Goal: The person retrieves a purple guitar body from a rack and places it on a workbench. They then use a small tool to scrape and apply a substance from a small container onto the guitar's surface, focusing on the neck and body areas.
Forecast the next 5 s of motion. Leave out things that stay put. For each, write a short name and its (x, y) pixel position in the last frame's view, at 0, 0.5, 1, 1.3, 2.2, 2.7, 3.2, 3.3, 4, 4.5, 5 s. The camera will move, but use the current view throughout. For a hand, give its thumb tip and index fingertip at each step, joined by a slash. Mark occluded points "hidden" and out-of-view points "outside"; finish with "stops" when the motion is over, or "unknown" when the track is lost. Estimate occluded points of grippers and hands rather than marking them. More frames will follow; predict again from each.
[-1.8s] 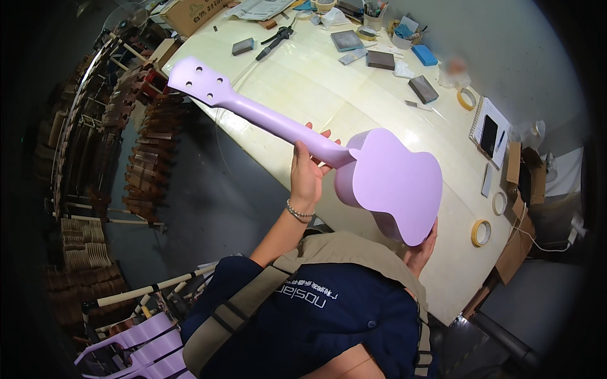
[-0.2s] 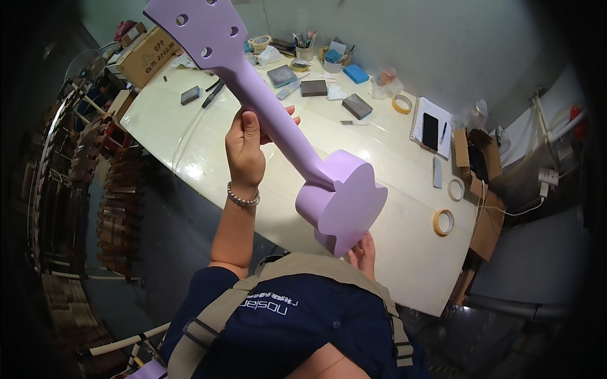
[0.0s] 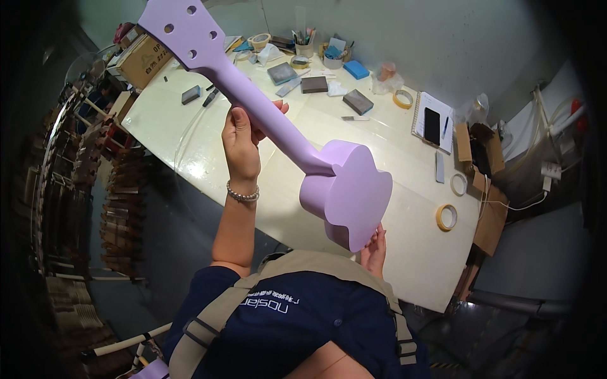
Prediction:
purple ukulele body with neck: (334, 180) (341, 180) (335, 182) (333, 181) (262, 141) (257, 124) (256, 115) (258, 115) (278, 128) (285, 132) (281, 134)
clear plastic bag: (386, 81) (386, 81) (386, 81) (386, 81) (386, 81) (386, 81) (392, 88) (391, 87) (388, 209) (390, 214) (383, 215)
small jar of orange paste: (386, 72) (386, 72) (386, 72) (386, 72) (386, 72) (386, 72) (392, 78) (391, 78) (391, 198) (392, 211) (389, 211)
left hand: (234, 108)/(259, 93) (239, 109)/(260, 84) (250, 110)/(273, 88) (259, 117)/(265, 93) (219, 101)/(210, 100) (242, 106)/(221, 95) (250, 97)/(228, 87) (251, 97)/(229, 87) (247, 82)/(235, 85) (278, 78)/(265, 82) (271, 88)/(247, 78)
right hand: (385, 230)/(376, 221) (391, 234)/(378, 223) (385, 231)/(370, 223) (381, 230)/(364, 221) (379, 211)/(371, 209) (382, 84)/(394, 73) (391, 77)/(399, 74) (389, 75)/(397, 75) (376, 205)/(384, 208) (378, 214)/(383, 214) (380, 218)/(383, 219)

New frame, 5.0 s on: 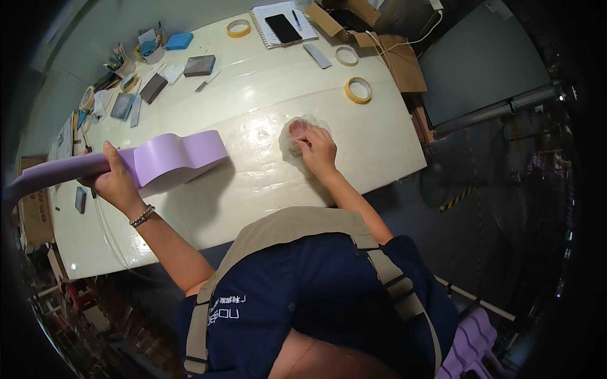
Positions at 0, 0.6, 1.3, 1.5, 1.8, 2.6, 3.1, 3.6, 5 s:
purple ukulele body with neck: (152, 163) (156, 166) (151, 172) (153, 170) (157, 174) (198, 179) (185, 172) (189, 172) (168, 168)
clear plastic bag: (300, 137) (303, 148) (293, 137) (298, 139) (292, 140) (264, 79) (238, 118) (241, 124) (231, 62)
small jar of orange paste: (300, 132) (302, 146) (308, 133) (306, 134) (311, 144) (296, 94) (290, 130) (281, 153) (281, 122)
left hand: (108, 139)/(88, 151) (108, 148)/(87, 162) (112, 154)/(90, 165) (112, 156)/(89, 167) (113, 157)/(91, 167) (206, 154)/(214, 106) (171, 126)/(160, 84) (171, 121)/(154, 76) (151, 172)/(151, 139)
right hand: (299, 142)/(302, 140) (302, 158)/(307, 153) (311, 136)/(315, 117) (308, 135)/(318, 120) (325, 128)/(308, 131) (315, 83)/(303, 82) (300, 95)/(283, 108) (274, 139)/(271, 128) (241, 61)/(246, 54)

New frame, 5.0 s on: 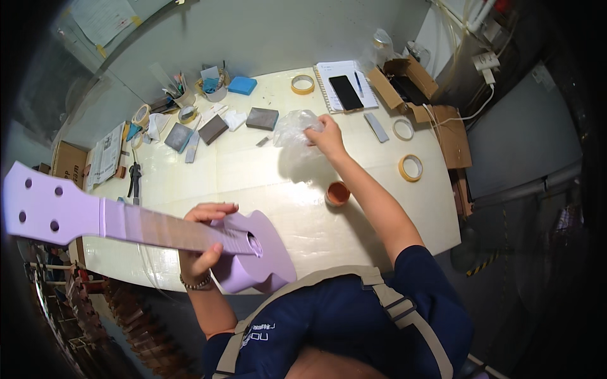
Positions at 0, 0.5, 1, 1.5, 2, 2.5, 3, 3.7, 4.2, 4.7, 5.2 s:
purple ukulele body with neck: (237, 246) (216, 229) (220, 222) (219, 245) (222, 240) (193, 215) (178, 217) (203, 225) (266, 255) (288, 242) (286, 240)
clear plastic bag: (296, 131) (302, 65) (294, 80) (294, 80) (294, 80) (294, 80) (294, 80) (294, 80) (294, 80) hidden hidden
small jar of orange paste: (338, 194) (338, 194) (338, 194) (338, 194) (338, 194) (338, 194) (338, 194) (338, 194) (345, 215) stops
yellow tape roll: (303, 84) (298, 93) (295, 102) (298, 92) (297, 79) (297, 79) (297, 79) (297, 79) (297, 79) hidden hidden
thin metal scraper blade: hidden hidden hidden hidden hidden hidden (226, 72) (378, 199) (362, 204) (394, 220) (379, 210)
left hand: (221, 247)/(221, 214) (181, 245)/(175, 225) (184, 238)/(177, 218) (172, 249)/(167, 236) (176, 241)/(168, 229) (167, 232)/(153, 225) (148, 247)/(141, 237) (167, 228)/(156, 216) (234, 228)/(219, 213) (274, 195)/(267, 186) (264, 186)/(259, 181)
right hand: (305, 129)/(309, 121) (297, 90)/(299, 70) (298, 107)/(299, 102) (296, 102)/(296, 101) (308, 122)/(308, 120) (284, 116)/(286, 115) (222, 80)/(225, 71) (355, 198)/(364, 168) (339, 224)/(349, 198) (382, 218)/(376, 209) (359, 214)/(358, 214)

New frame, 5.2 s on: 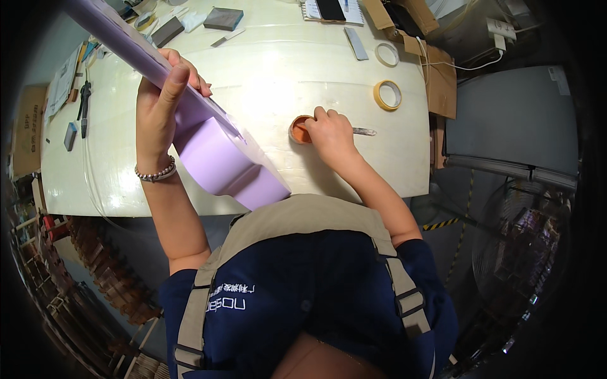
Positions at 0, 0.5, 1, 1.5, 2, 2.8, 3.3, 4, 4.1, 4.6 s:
purple ukulele body with neck: (209, 142) (200, 139) (200, 141) (198, 109) (228, 121) (235, 125) stops
thin metal scraper blade: (343, 130) (338, 126) (337, 129) (349, 137) (324, 171) (318, 165) (317, 170) stops
left hand: (182, 66)/(184, 65) (184, 63)/(183, 63) (183, 62)/(182, 63) (168, 28)/(175, 45) (194, 35)/(204, 32) (202, 31)/(212, 28) stops
right hand: (318, 131)/(317, 130) (317, 132)/(315, 131) (319, 131)/(316, 131) (336, 129)/(329, 125) (322, 175)/(298, 169) (309, 171)/(289, 168) (308, 178)/(288, 175) (302, 185)/(285, 180) (303, 183)/(284, 179) (307, 181)/(289, 178)

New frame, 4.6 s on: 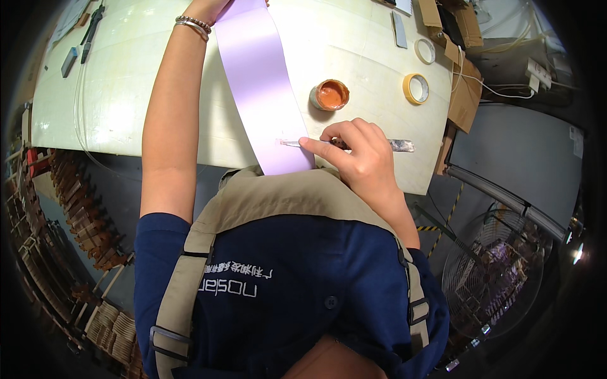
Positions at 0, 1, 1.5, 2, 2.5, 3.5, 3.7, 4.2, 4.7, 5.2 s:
purple ukulele body with neck: (257, 74) (253, 75) (254, 75) (254, 76) (254, 76) (196, 64) (174, 76) (166, 92) (184, 77) (166, 87)
thin metal scraper blade: (345, 144) (344, 145) (342, 145) (340, 147) (344, 136) (358, 139) (344, 131) (321, 124) (320, 122) (339, 130)
left hand: outside outside outside outside outside outside/(144, 3) (86, 26)/(104, 32) (58, 62)/(83, 63) (40, 84)/(70, 34) (67, 77)/(61, 53)
right hand: (330, 150)/(313, 141) (329, 152)/(310, 144) (325, 151)/(303, 143) (326, 152)/(302, 145) (329, 142)/(307, 133) (361, 119)/(352, 124) (345, 105)/(337, 110) (318, 100)/(312, 109) (326, 101)/(319, 101) (346, 111)/(338, 104)

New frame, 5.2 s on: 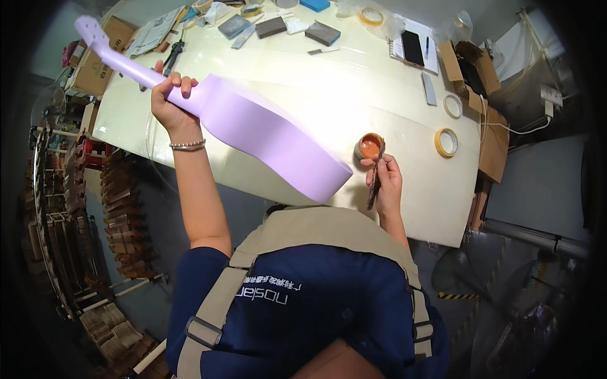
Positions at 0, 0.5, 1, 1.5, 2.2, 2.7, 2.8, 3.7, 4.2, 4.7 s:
purple ukulele body with neck: (242, 118) (289, 123) (294, 126) (296, 126) (296, 126) (261, 103) (259, 102) (226, 93) (262, 91) (260, 99)
thin metal scraper blade: (376, 176) (373, 192) (362, 192) (361, 198) (360, 202) (381, 180) (377, 173) (370, 154) (395, 145) (380, 156)
left hand: (168, 82)/(163, 61) (240, 45)/(245, 31) (253, 46)/(257, 36) (253, 45)/(258, 40) (254, 45)/(258, 37) (194, 82)/(203, 81) (192, 86)/(206, 81) (188, 82)/(186, 72) (172, 78)/(183, 62) (167, 83)/(166, 69)
right hand: (382, 160)/(375, 154) (369, 197)/(354, 183) (351, 197)/(334, 183) (355, 196)/(335, 182) (355, 198)/(336, 184) (388, 167)/(378, 164) (385, 160)/(374, 156) (374, 157)/(362, 149) (405, 132)/(396, 128) (393, 141)/(387, 137)

